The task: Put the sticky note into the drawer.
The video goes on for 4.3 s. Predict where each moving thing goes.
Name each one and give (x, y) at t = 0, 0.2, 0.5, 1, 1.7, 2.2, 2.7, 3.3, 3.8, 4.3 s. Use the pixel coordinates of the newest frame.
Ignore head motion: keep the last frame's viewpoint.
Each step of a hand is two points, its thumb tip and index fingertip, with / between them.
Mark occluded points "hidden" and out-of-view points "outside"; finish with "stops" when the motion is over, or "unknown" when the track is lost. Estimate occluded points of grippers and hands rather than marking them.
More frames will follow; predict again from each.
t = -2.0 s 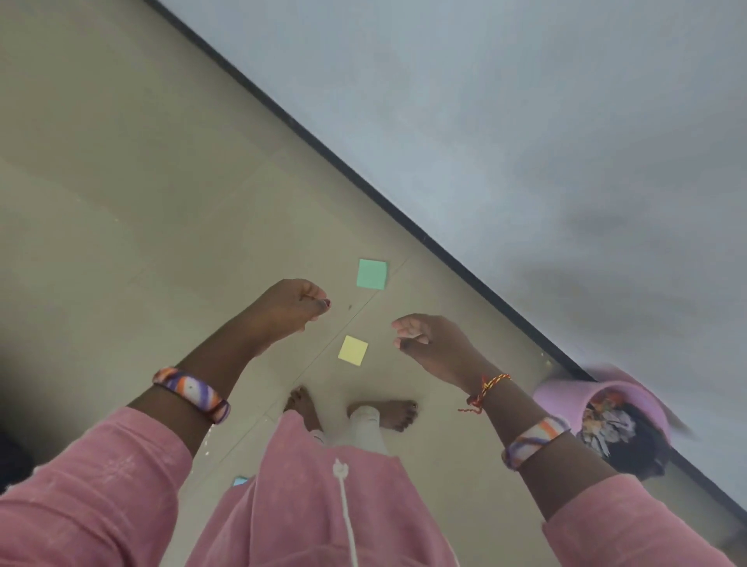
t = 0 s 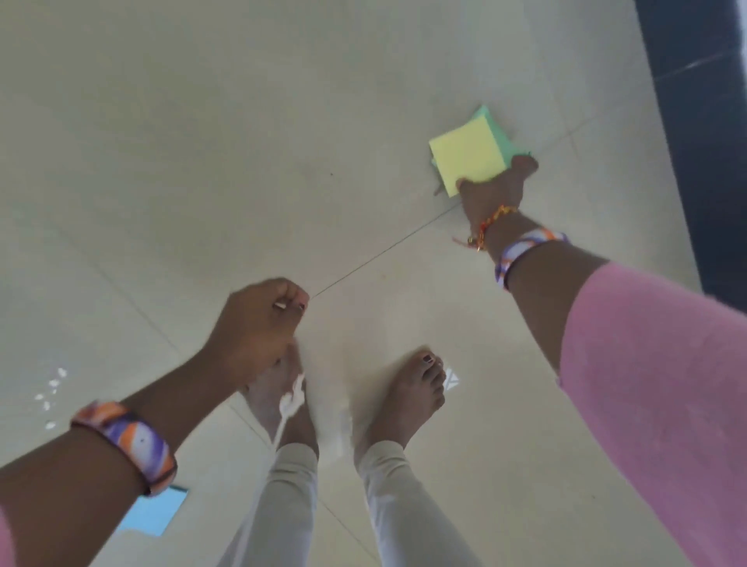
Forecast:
yellow sticky note pad: hidden (397, 207) (161, 459) outside hidden hidden hidden hidden hidden hidden
green sticky note pad: hidden (405, 205) (142, 476) outside hidden hidden hidden hidden hidden hidden
left hand: (295, 303)/(308, 304) (290, 334)/(270, 323) (146, 514)/(128, 503) outside unknown

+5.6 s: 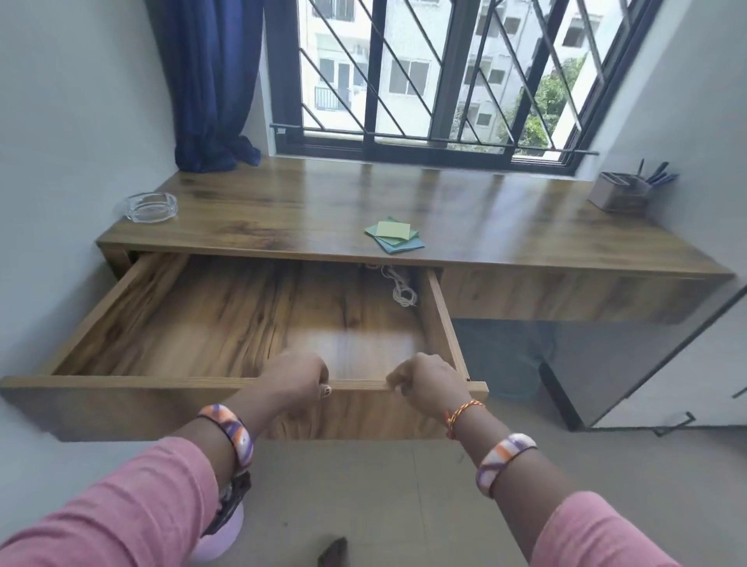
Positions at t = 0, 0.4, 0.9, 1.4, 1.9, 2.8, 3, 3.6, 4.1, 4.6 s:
yellow sticky note pad: (393, 229) (393, 229) (393, 229) (393, 229) (393, 229) (393, 235) (390, 247) (394, 334) (416, 409) (417, 394)
green sticky note pad: (392, 234) (392, 234) (392, 234) (392, 234) (392, 234) (393, 243) (387, 250) (354, 354) (333, 416) (349, 418)
blue sticky note pad: (400, 242) (400, 242) (400, 242) (400, 242) (400, 242) (397, 249) (395, 261) (362, 378) (336, 447) (338, 452)
wooden desk drawer: (263, 345) (250, 376) (247, 401) (251, 402) (257, 388) stops
left hand: (329, 383)/(322, 383) (324, 444)/(317, 439) (305, 534)/(305, 515) (307, 533)/(307, 514) (353, 456)/(356, 454) (378, 223)/(382, 230) (372, 241)/(373, 241) (357, 363)/(349, 354) (338, 424)/(326, 414) (352, 424)/(339, 417)
right hand: (406, 380)/(385, 382) (407, 445)/(391, 431) (416, 525)/(410, 503) (416, 524)/(409, 505) (390, 460)/(392, 461) (396, 240)/(412, 242) (391, 255)/(408, 248) (412, 334)/(409, 333) (406, 427)/(399, 410) (398, 432)/(397, 407)

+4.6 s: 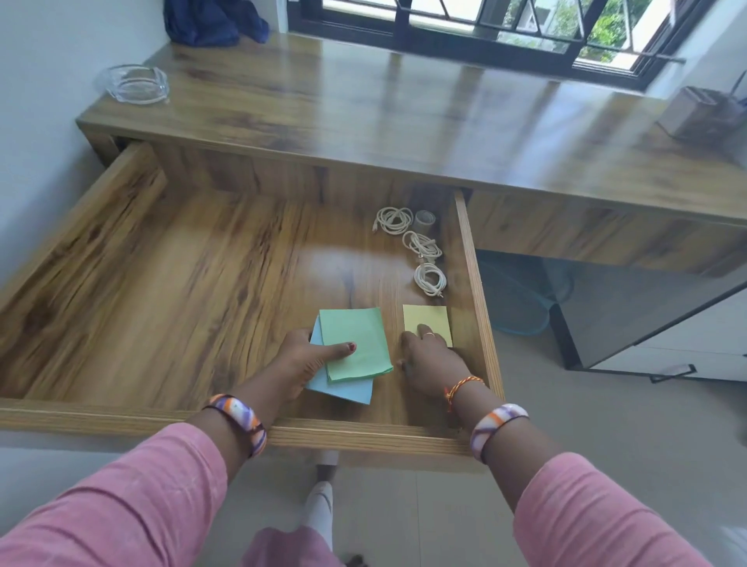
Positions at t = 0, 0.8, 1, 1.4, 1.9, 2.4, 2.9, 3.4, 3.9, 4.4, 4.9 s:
yellow sticky note pad: (427, 324) (425, 326) (425, 326) (425, 326) (425, 326) (422, 321) (296, 352) (303, 376) (302, 404) (296, 407) (294, 410)
green sticky note pad: (355, 343) (401, 390) (396, 391) (422, 395) (421, 396) (426, 391) (426, 391) (426, 391) (426, 391) (423, 399) (419, 404)
blue sticky note pad: (341, 374) (326, 359) (329, 362) (350, 392) (363, 394) (355, 395) stops
left hand: (358, 348)/(345, 339) (318, 350)/(288, 324) (329, 369)/(325, 325) (344, 411)/(334, 349) (360, 410)/(343, 356) (341, 345)/(325, 329) (286, 351)/(295, 333) (307, 368)/(303, 343) (297, 410)/(320, 377) (305, 397)/(321, 375) (307, 396)/(322, 376)
right hand: (403, 359)/(404, 334) (435, 356)/(429, 345) (390, 398)/(392, 361) (416, 402)/(420, 367) (409, 405)/(420, 368) (391, 348)/(409, 335) (315, 337)/(305, 332) (386, 362)/(380, 356) (375, 416)/(371, 379) (388, 399)/(388, 365) (387, 407)/(387, 372)

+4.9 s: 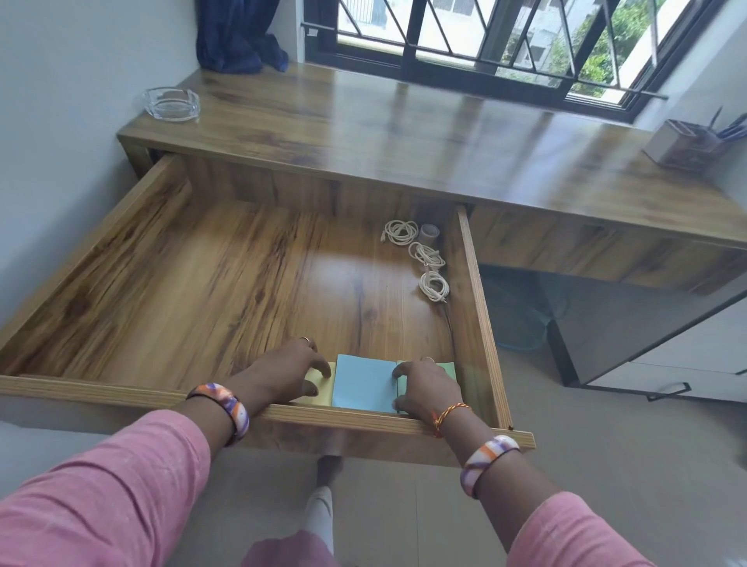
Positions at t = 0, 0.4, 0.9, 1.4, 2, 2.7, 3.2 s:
green sticky note pad: (427, 386) (442, 380) (442, 380) (442, 380) (442, 380) hidden hidden
wooden desk drawer: (274, 302) (274, 302) (278, 303) (286, 276) (296, 233) (299, 218) (291, 203)
left hand: (319, 388)/(333, 371) (328, 371)/(332, 357) (341, 444)/(346, 412) (342, 375)/(349, 354) (354, 272)/(349, 268) (360, 214)/(360, 159) (363, 188)/(365, 154)
right hand: (393, 400)/(394, 369) (395, 372)/(398, 358) (369, 441)/(370, 411) (368, 371)/(372, 349) (392, 255)/(383, 254) (385, 205)/(390, 159) (393, 217)/(387, 190)

